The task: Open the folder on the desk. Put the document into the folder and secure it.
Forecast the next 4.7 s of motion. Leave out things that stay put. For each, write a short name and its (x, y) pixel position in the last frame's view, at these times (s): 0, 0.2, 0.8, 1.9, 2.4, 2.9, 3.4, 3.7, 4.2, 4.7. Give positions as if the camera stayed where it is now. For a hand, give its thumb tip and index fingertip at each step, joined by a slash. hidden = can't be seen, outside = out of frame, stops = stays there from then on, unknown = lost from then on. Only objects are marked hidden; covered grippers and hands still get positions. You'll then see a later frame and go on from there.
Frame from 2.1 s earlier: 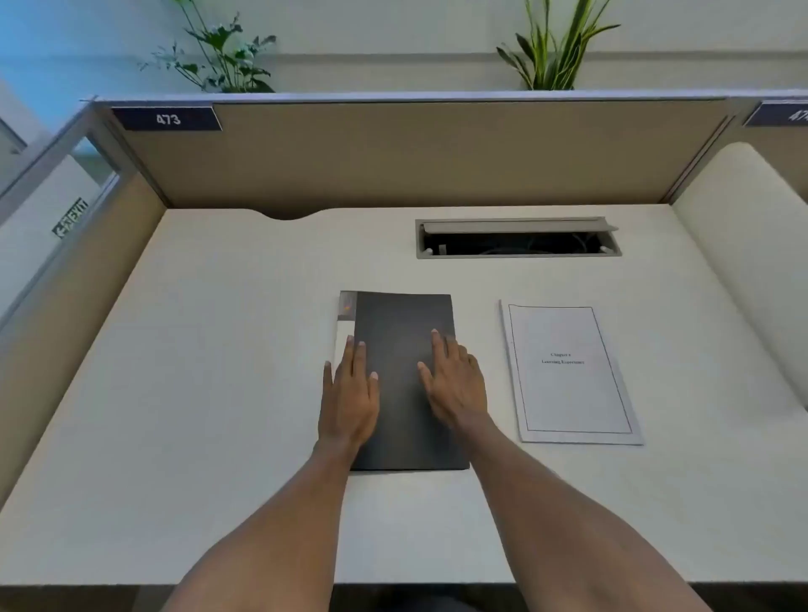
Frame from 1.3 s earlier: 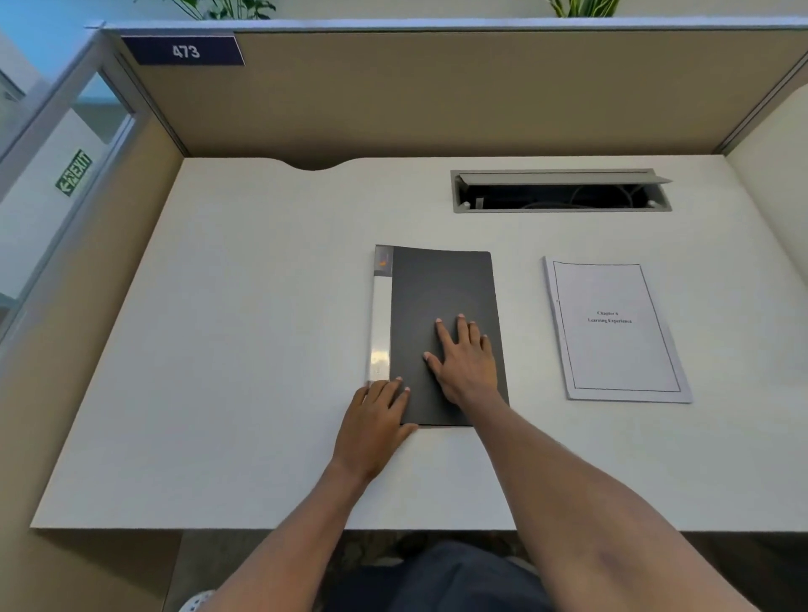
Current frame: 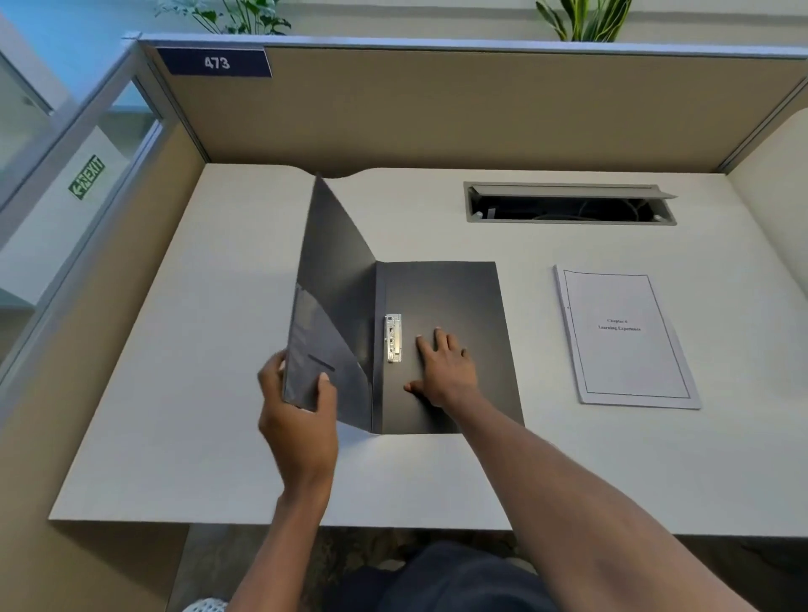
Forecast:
dark gray folder: (398, 336) (385, 335) (374, 343) stops
left hand: (329, 372)/(287, 349) (288, 362)/(248, 337) (302, 379)/(264, 360) (399, 365)/(372, 320) (393, 364)/(372, 321) (403, 365)/(372, 320) stops
right hand: (406, 384)/(422, 335) (405, 384)/(422, 336) (406, 383)/(422, 335) (388, 352)/(418, 321) (388, 351)/(418, 320) (391, 350)/(417, 319) (392, 310)/(394, 313) (394, 297)/(390, 301) (398, 299)/(391, 298) (404, 299)/(403, 287)

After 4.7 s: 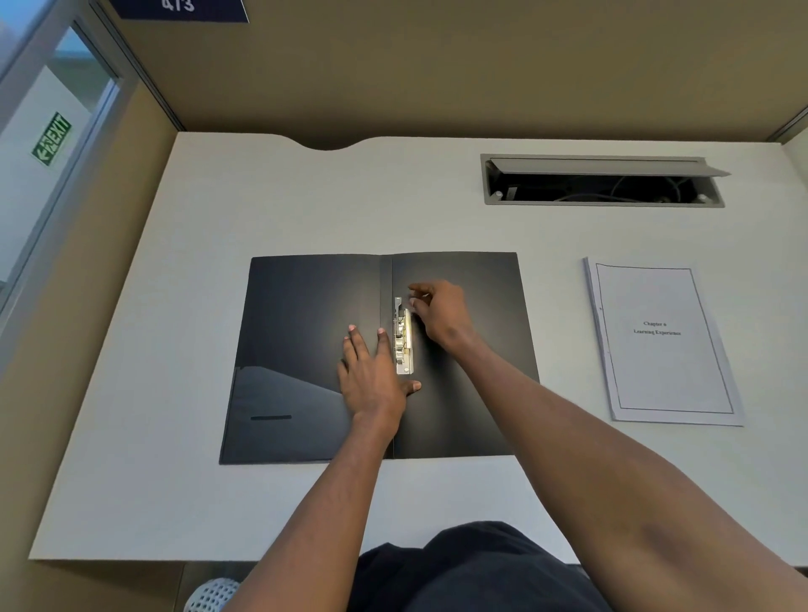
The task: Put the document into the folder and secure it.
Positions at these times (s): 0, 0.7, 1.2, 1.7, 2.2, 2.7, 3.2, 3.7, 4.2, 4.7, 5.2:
white printed document: (660, 339) (660, 339) (660, 339) (663, 341) (659, 341) (654, 342) (656, 342) (629, 339) (548, 345) (488, 344) (471, 344)
left hand: (419, 381)/(378, 326) (452, 370)/(427, 329) (600, 349)/(574, 323) (626, 349)/(600, 342) (632, 340)/(602, 341) (605, 350)/(609, 343) (609, 348)/(599, 342) (564, 349)/(559, 341) (469, 346)/(466, 332) (396, 380)/(364, 311) (399, 390)/(382, 322)
right hand: (416, 303)/(414, 288) (528, 331)/(548, 295) (661, 331)/(681, 305) (708, 335)/(736, 326) (688, 344)/(718, 336) (687, 342)/(719, 334) (711, 337)/(732, 330) (693, 344)/(688, 350) (607, 349)/(596, 348) (539, 344)/(532, 342) (519, 342)/(518, 340)

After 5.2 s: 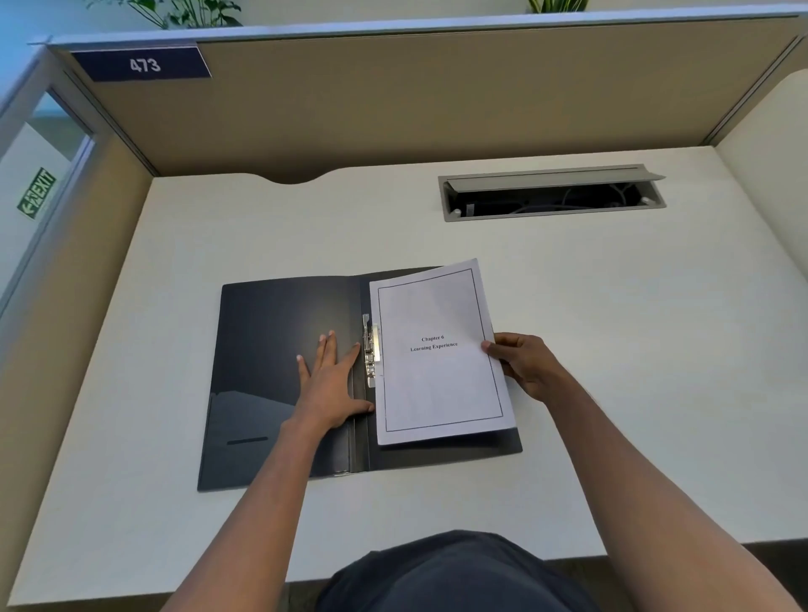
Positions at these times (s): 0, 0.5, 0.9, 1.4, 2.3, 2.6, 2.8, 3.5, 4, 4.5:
left hand: (372, 404)/(352, 339) (374, 404)/(353, 341) (349, 349)/(346, 316) (365, 288)/(363, 300) (364, 289)/(371, 292) (364, 290)/(371, 289) (364, 291)/(370, 289) (401, 292)/(403, 282) (395, 287)/(399, 275) (358, 283)/(364, 284)
right hand: (481, 346)/(482, 346) (477, 350)/(479, 350) (472, 343)/(491, 351) (487, 356)/(491, 350) (487, 360)/(488, 345) (482, 362)/(488, 345) (479, 364)/(487, 347) (458, 456)/(447, 454) (462, 446)/(451, 449) (495, 374)/(500, 363)

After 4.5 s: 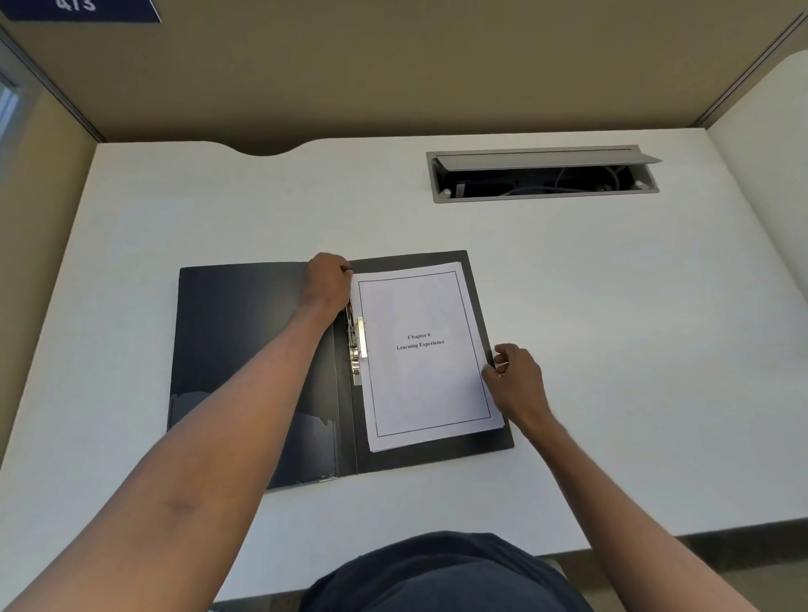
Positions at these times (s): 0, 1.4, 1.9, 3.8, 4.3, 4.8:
left hand: (342, 271)/(348, 272) (348, 299)/(339, 307) (342, 309)/(344, 316) (362, 377)/(345, 387) stops
right hand: (489, 369)/(493, 357) (469, 389)/(479, 349) (473, 387)/(480, 348) (474, 380)/(483, 349) (474, 388)/(482, 350) (470, 390)/(479, 356)

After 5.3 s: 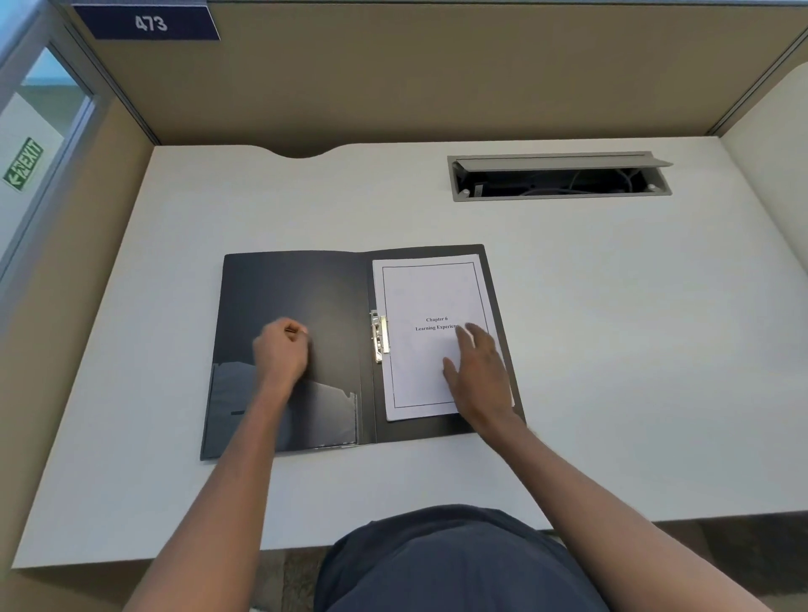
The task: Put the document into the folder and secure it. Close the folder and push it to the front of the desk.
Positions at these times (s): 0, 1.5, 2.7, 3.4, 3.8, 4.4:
dark gray folder: (360, 348) (418, 348) (471, 350) (471, 351) (470, 352) (479, 351)
left hand: (299, 334)/(307, 336) (308, 221)/(346, 247) (489, 372)/(481, 323) (441, 350)/(414, 315) (418, 334)/(393, 323) (425, 338)/(414, 325)
right hand: (450, 359)/(463, 328) (326, 278)/(345, 233) (522, 346)/(533, 329) (498, 366)/(516, 328) (498, 365)/(515, 329) (536, 346)/(556, 320)

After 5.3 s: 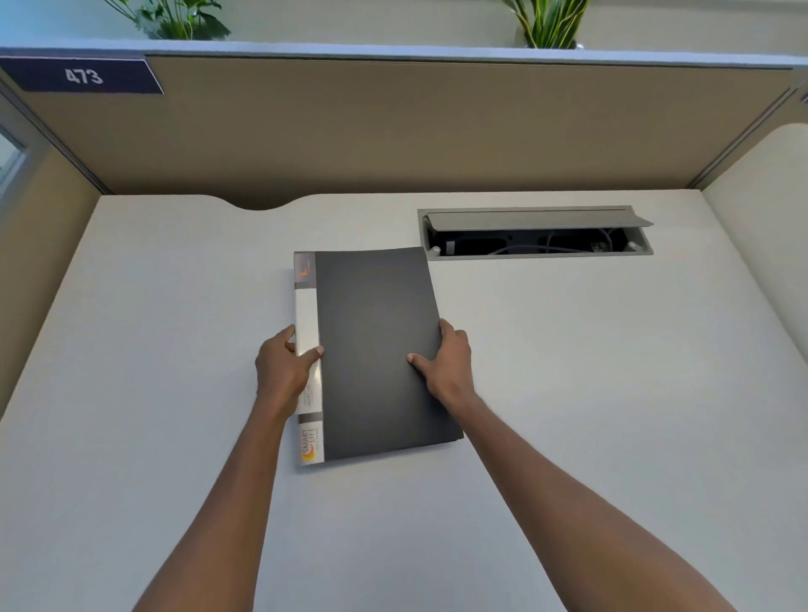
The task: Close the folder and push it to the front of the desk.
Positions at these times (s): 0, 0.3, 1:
dark gray folder: (375, 352) (358, 299) (351, 273)
left hand: (321, 346)/(305, 326) (309, 291)/(294, 275) (307, 263)/(281, 256)
right hand: (411, 355)/(431, 327) (391, 304)/(413, 284) (384, 279)/(413, 264)

